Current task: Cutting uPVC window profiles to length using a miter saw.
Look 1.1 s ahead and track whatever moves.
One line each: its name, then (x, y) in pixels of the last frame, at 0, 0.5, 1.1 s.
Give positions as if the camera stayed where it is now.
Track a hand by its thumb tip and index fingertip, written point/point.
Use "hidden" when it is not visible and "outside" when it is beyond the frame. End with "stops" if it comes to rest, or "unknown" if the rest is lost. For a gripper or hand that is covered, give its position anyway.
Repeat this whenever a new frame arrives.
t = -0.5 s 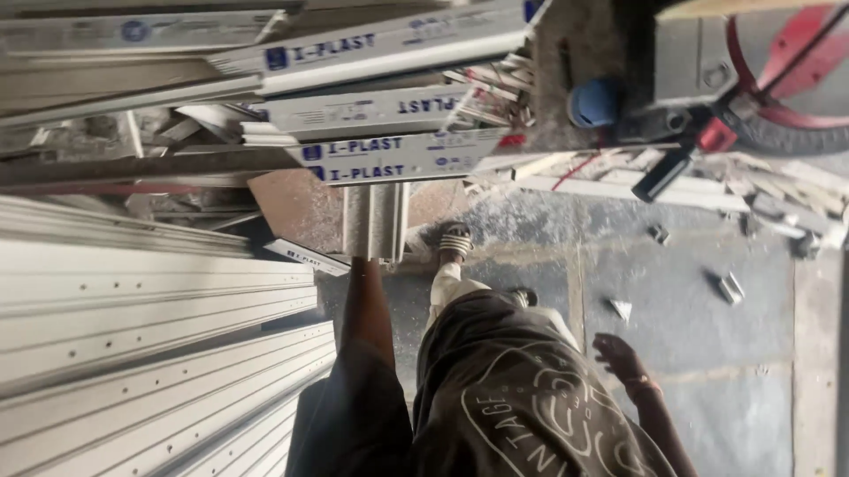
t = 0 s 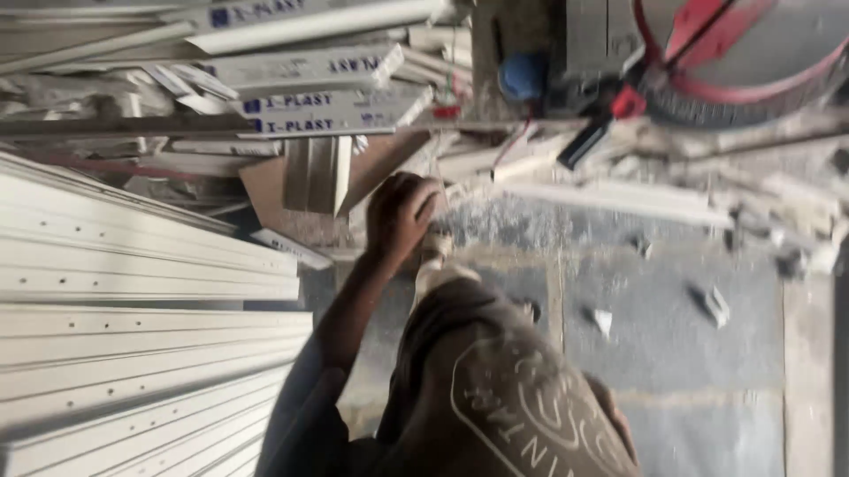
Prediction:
short mitered white I-PLAST uPVC profile pieces: (332, 113) (331, 147) (288, 202)
left hand: (438, 196)/(437, 183) (378, 150)/(398, 127) (371, 221)/(363, 182)
right hand: (598, 399)/(596, 389) (610, 341)/(609, 337) (427, 146)/(423, 128)

